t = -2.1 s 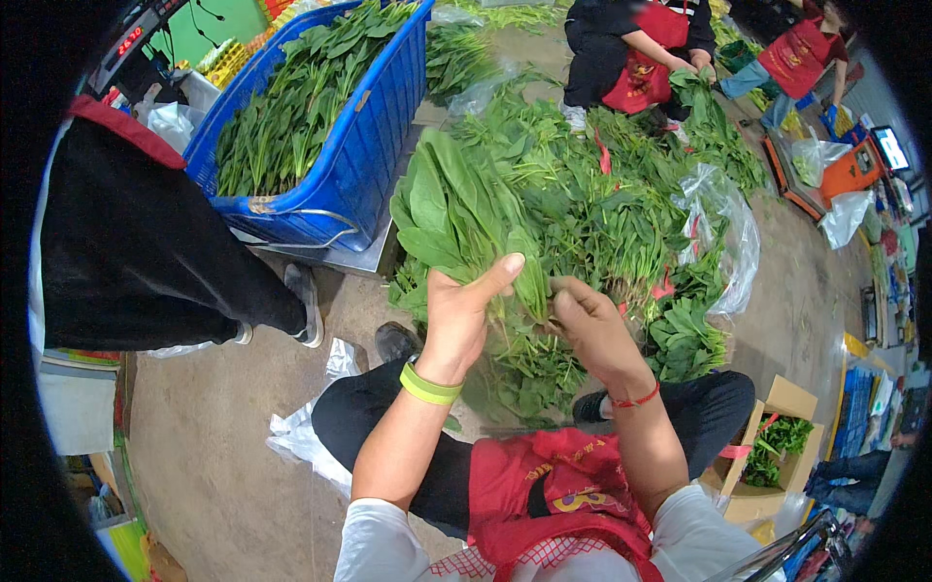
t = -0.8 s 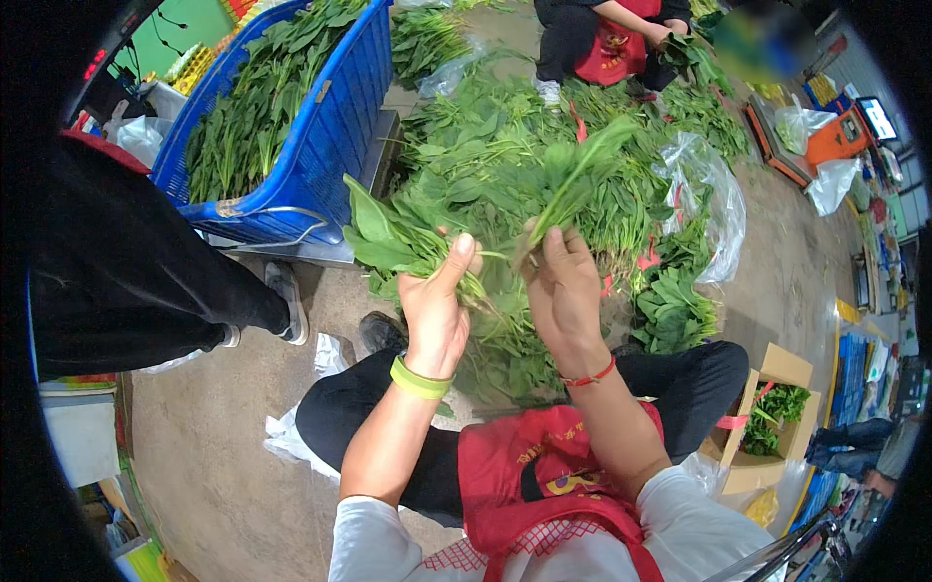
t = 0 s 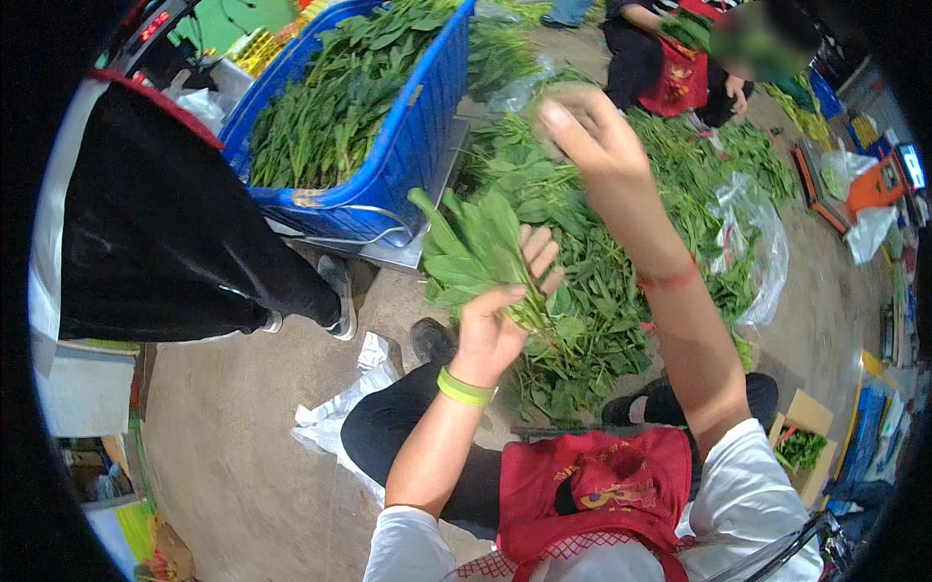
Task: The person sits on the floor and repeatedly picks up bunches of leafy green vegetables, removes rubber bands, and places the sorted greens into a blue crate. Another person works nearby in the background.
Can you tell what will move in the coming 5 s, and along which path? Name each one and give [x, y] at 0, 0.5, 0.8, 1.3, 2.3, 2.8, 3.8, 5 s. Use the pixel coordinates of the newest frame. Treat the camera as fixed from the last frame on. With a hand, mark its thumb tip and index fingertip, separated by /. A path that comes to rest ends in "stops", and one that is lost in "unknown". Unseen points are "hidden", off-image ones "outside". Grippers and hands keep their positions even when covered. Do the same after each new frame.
bunch of leafy greens: [484, 255] [556, 250] [558, 251] [595, 239] [600, 244] [570, 255] [500, 271] [590, 248]
left hand: [523, 289]/[532, 230] [585, 293]/[602, 215] [578, 274]/[590, 221] [636, 284]/[623, 255] [629, 286]/[618, 251] [606, 298]/[598, 262] [565, 297]/[556, 289] [634, 260]/[640, 227]
right hand: [538, 118]/[536, 111] [607, 320]/[607, 307] [676, 298]/[679, 287] [648, 310]/[652, 301] [639, 322]/[651, 318] [639, 319]/[656, 316] [626, 244]/[624, 247] [639, 320]/[655, 303]

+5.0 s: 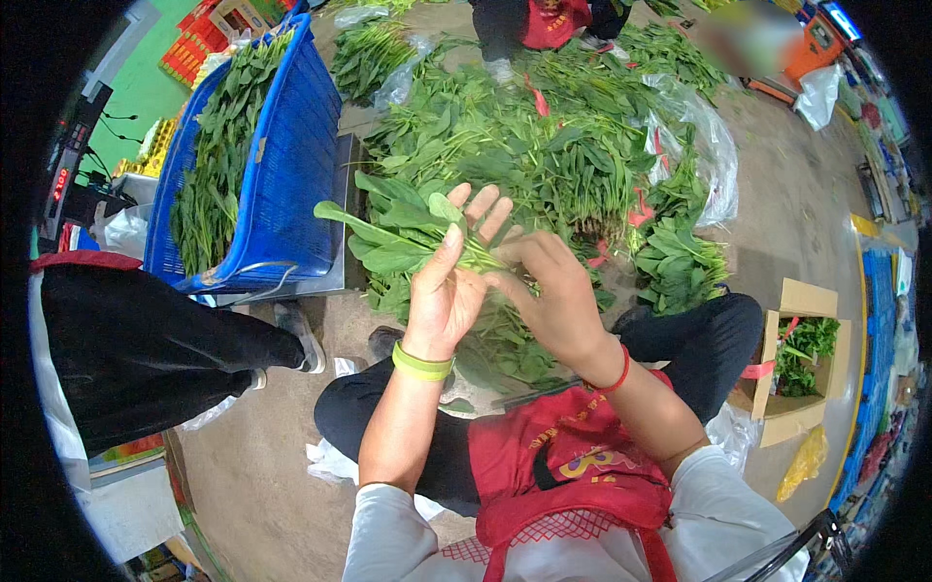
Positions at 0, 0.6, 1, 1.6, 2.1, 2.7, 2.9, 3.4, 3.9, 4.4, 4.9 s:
bunch of leafy greens: [408, 233] [433, 210] [425, 223] [417, 214] [414, 233] [386, 240] [387, 240] [367, 264] [378, 256] [378, 252] [370, 256]
left hand: [452, 226]/[467, 184] [491, 252]/[481, 201] [476, 263]/[468, 211] [471, 245]/[474, 218] [477, 238]/[467, 226] [454, 245]/[454, 236] [445, 243]/[446, 227] [388, 255]/[421, 211] [403, 243]/[441, 211] [405, 240]/[444, 211] [387, 244]/[427, 209]
right hand: [497, 281]/[507, 257] [514, 254]/[521, 232] [549, 221]/[548, 202] [555, 224]/[544, 219] [545, 234]/[540, 241] [496, 265]/[496, 250] [501, 254]/[500, 240] [474, 298]/[475, 257] [465, 308]/[453, 276] [480, 286]/[472, 276] [508, 230]/[497, 201]

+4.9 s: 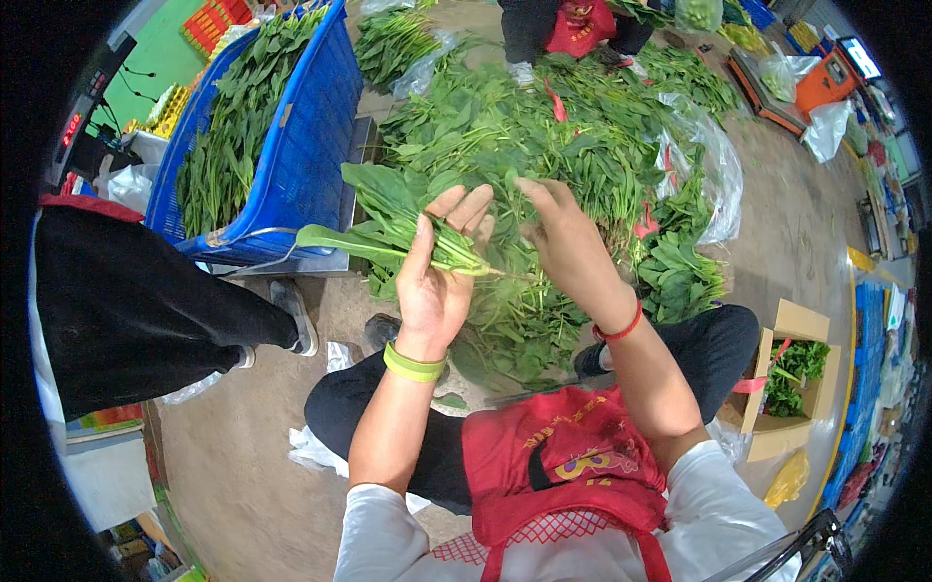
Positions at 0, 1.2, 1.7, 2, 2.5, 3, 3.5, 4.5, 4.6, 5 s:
bunch of leafy greens: [400, 227] [441, 217] [438, 224] [448, 211] [484, 187] [460, 203] [464, 201] [452, 216] [459, 224] [463, 214]
left hand: [420, 215]/[462, 188] [503, 259]/[491, 202] [506, 263]/[490, 207] [508, 270]/[502, 248] [508, 259]/[503, 228] [491, 239]/[489, 232] [502, 251]/[499, 246] [492, 257]/[497, 232] [489, 252]/[486, 228] [506, 255]/[508, 245]
right hand: [537, 219]/[529, 189] [529, 276]/[536, 255] [545, 250]/[551, 223] [493, 207]/[499, 186] [547, 179]/[544, 173] [533, 273]/[531, 254] [542, 264]/[545, 253] [536, 288]/[541, 277] [554, 287]/[562, 280] [591, 124]/[599, 109]

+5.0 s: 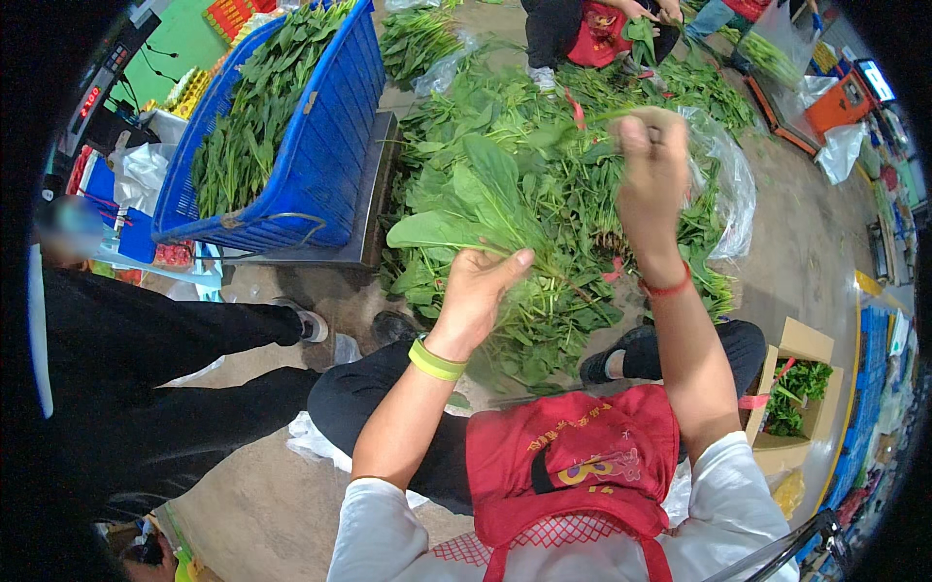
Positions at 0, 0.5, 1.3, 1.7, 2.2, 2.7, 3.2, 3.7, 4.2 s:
bunch of leafy greens: [484, 211] [487, 194] [521, 182] [533, 185] [527, 179] [568, 194] [609, 193] [563, 210] [538, 173]
left hand: [524, 255]/[526, 245] [529, 254]/[505, 218] [532, 253]/[527, 220] [539, 259]/[524, 220] [553, 263]/[540, 262] [543, 271]/[539, 270] [512, 264]/[509, 236] [507, 244]/[505, 230] [457, 233]/[456, 225]
right hand: [616, 131]/[624, 116] [550, 270]/[552, 259] [566, 267]/[554, 260] [571, 262]/[560, 262] [565, 269]/[556, 263] [560, 260]/[554, 245] [575, 245]/[569, 240] [539, 278]/[531, 259] [505, 226]/[507, 219]

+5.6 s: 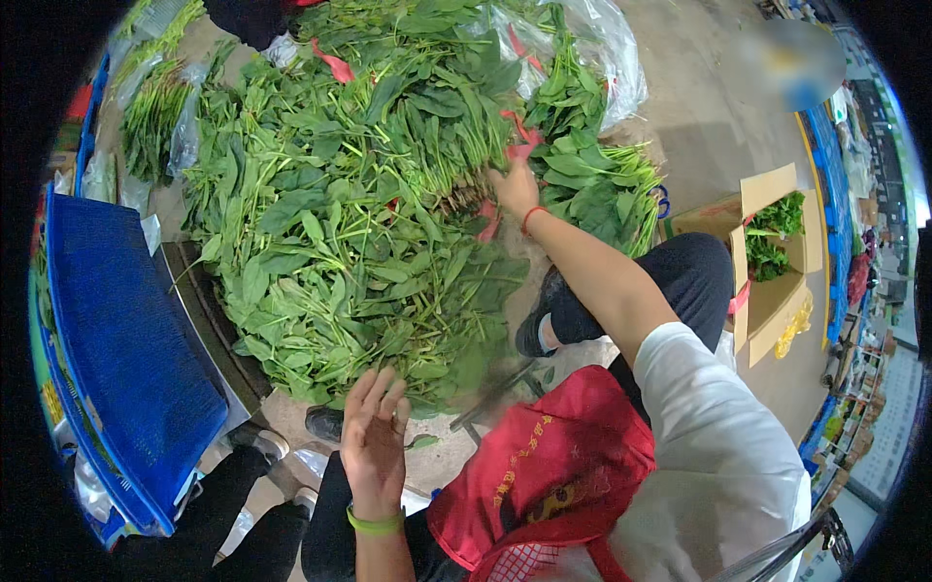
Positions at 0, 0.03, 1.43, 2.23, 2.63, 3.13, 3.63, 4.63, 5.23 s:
bunch of leafy greens: [478, 145] [476, 145] [253, 478] [246, 506] [244, 520] [227, 498] [231, 525] [242, 501] [241, 533]
left hand: [362, 407]/[372, 371] [361, 402]/[372, 367] [234, 483]/[231, 448] [225, 509]/[221, 479] [229, 551]/[198, 497] [280, 566]/[238, 507] [294, 552]/[233, 486] [258, 516]/[233, 477] [279, 547]/[251, 486]
right hand: [493, 174]/[510, 168] [488, 172]/[507, 164] [336, 469]/[344, 448] [304, 504]/[296, 496] [264, 497]/[243, 462] [339, 503]/[293, 508] [333, 531]/[314, 528] [262, 489]/[249, 456] [340, 538]/[307, 549]

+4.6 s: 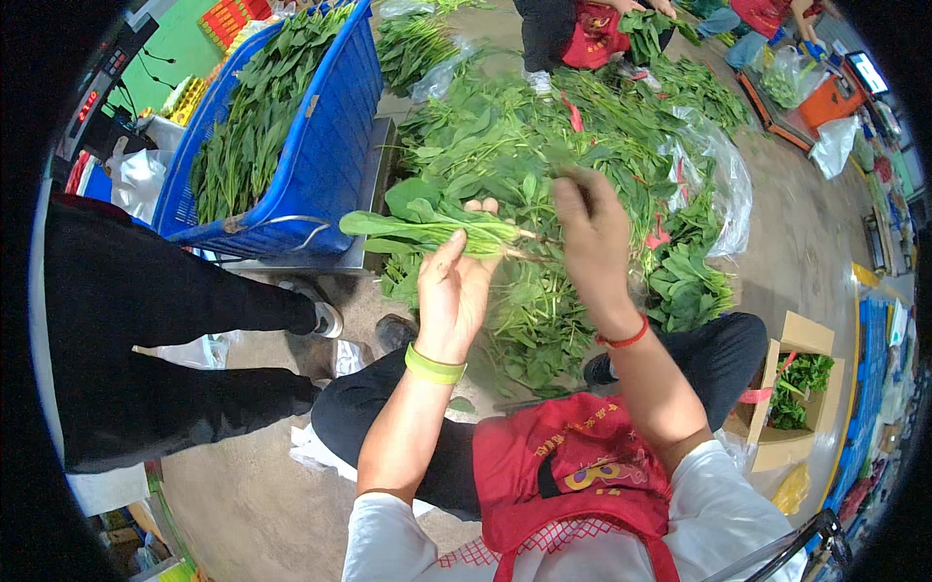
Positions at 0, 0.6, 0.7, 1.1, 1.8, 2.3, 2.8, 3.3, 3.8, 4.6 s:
bunch of leafy greens: [434, 228] [442, 223] [445, 220] [437, 222] [434, 225] [427, 229] [455, 229] [446, 251] [438, 255] [454, 241]
left hand: [462, 232]/[469, 202] [476, 248]/[500, 206] [479, 249]/[500, 207] [480, 250]/[504, 207] [485, 249]/[495, 207] [462, 265]/[473, 194] [487, 270]/[499, 200] [464, 286]/[511, 202] [463, 257]/[508, 194] [507, 284]/[516, 205]
right hand: [561, 187]/[568, 174] [551, 261]/[541, 237] [554, 258]/[543, 237] [544, 272]/[542, 248] [538, 256]/[546, 248] [537, 215]/[553, 193] [580, 211]/[570, 209] [625, 218]/[630, 199] [536, 316]/[523, 294] [546, 319]/[543, 289]

